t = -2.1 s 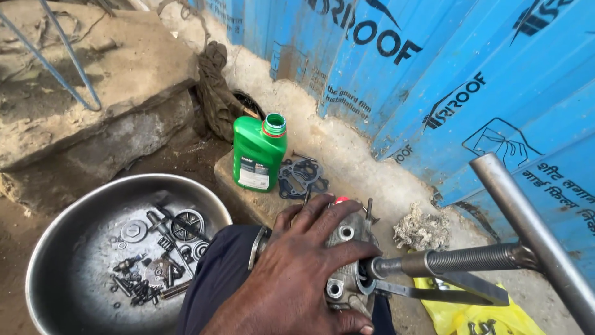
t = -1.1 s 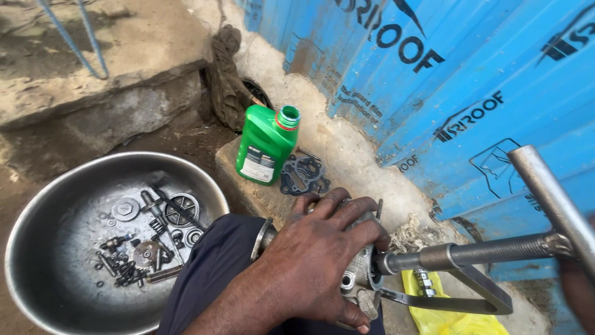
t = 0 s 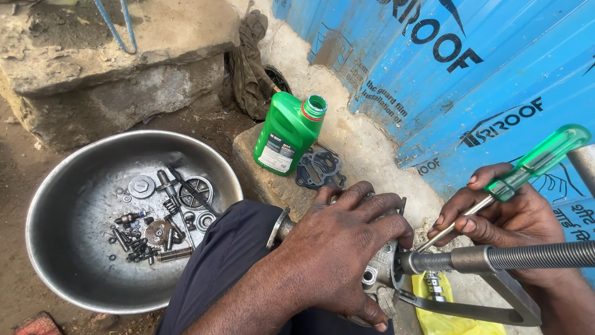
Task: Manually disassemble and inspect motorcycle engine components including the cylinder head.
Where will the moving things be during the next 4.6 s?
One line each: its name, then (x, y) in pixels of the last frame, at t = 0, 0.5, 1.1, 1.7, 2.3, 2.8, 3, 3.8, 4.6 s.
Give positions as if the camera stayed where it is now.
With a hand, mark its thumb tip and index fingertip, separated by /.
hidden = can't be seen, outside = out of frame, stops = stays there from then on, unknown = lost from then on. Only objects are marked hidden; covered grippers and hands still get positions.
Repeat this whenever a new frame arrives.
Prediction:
grey metal cylinder head: (372, 261) (376, 260) (375, 260) (375, 261) (380, 245) (376, 230) (370, 233) (374, 232) (369, 233)
T-handle valve spring compressor: (488, 262) (490, 263) (491, 264) (492, 267) (504, 257) (500, 254) (495, 267) (525, 264) (505, 261)
green-handled screwdriver: (502, 190) (516, 192) (518, 196) (530, 195) (487, 220) (501, 218) stops
left hand: (373, 331)/(402, 246) (376, 331)/(404, 245) outside/(405, 245) (376, 333)/(407, 246) (396, 326)/(413, 263) (415, 328)/(398, 270) (417, 326)/(395, 270) (427, 321)/(405, 264) (422, 285)/(412, 270)
right hand: (465, 218)/(468, 184) (468, 221)/(473, 190) (469, 220)/(477, 190) (476, 216)/(484, 187) (464, 230)/(444, 222) (410, 242)/(412, 219) (441, 218)/(443, 195) outside outside/(593, 226)

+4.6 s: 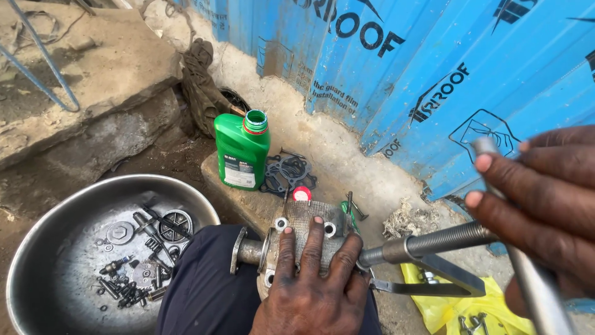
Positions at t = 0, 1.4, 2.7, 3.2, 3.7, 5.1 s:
left hand: (362, 287)/(353, 273) (371, 281)/(354, 266) (360, 271)/(355, 243) stops
right hand: (529, 293)/(486, 199) (464, 218)/(486, 230) (509, 236)/(486, 192) unknown

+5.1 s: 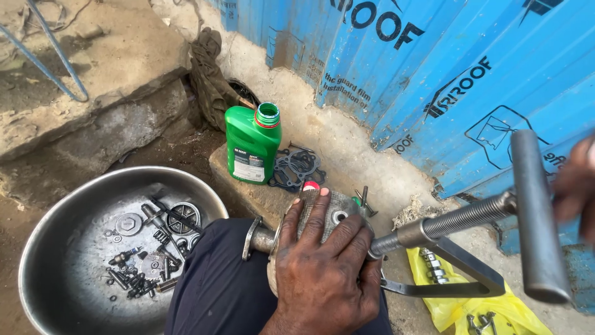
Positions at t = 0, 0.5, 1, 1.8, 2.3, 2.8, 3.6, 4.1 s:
T-handle valve spring compressor: hidden (436, 225) (437, 217) (444, 226) (450, 235) (428, 229) (422, 250) (438, 225)
left hand: (374, 258)/(371, 232) (374, 260)/(370, 231) (370, 255)/(366, 226) (373, 258)/(363, 231) (389, 266)/(366, 233) (381, 258)/(368, 229) (379, 264)/(364, 236) (387, 272)/(367, 234)

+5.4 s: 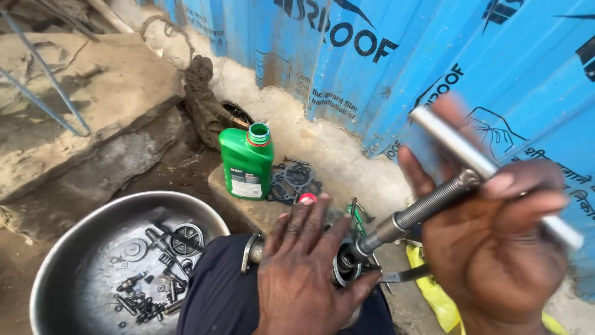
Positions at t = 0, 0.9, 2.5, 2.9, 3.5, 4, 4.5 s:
grey metal cylinder head: (318, 253) (341, 243) (330, 262) (333, 262) (327, 263) (338, 261) (348, 228)
T-handle valve spring compressor: (414, 219) (469, 242) (428, 278) (437, 254) (416, 255) (435, 296) (470, 262)
left hand: (371, 279)/(343, 223) (364, 269)/(349, 213) (315, 211)/(312, 203) (319, 208)/(315, 199) (310, 212)/(311, 201) (322, 207)/(320, 196) (333, 178)/(337, 173)
right hand: (394, 164)/(391, 153) outside/(570, 202) (578, 240)/(552, 205) (511, 277)/(465, 243) (439, 237)/(412, 200) (497, 316)/(446, 279) outside

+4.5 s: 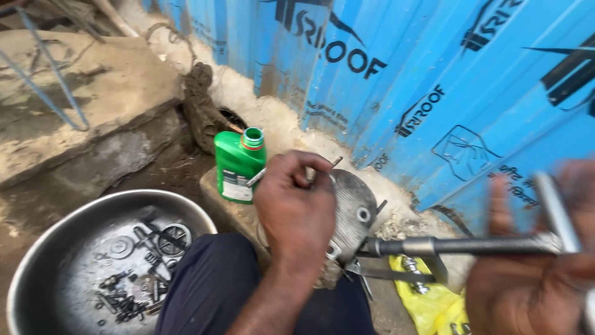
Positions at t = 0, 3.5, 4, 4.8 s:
grey metal cylinder head: (337, 221) (307, 262) (318, 259) (312, 253)
T-handle valve spring compressor: (442, 249) (414, 160) stops
right hand: (589, 259)/(579, 191) (352, 268)/(353, 251) (365, 314)/(378, 302) outside

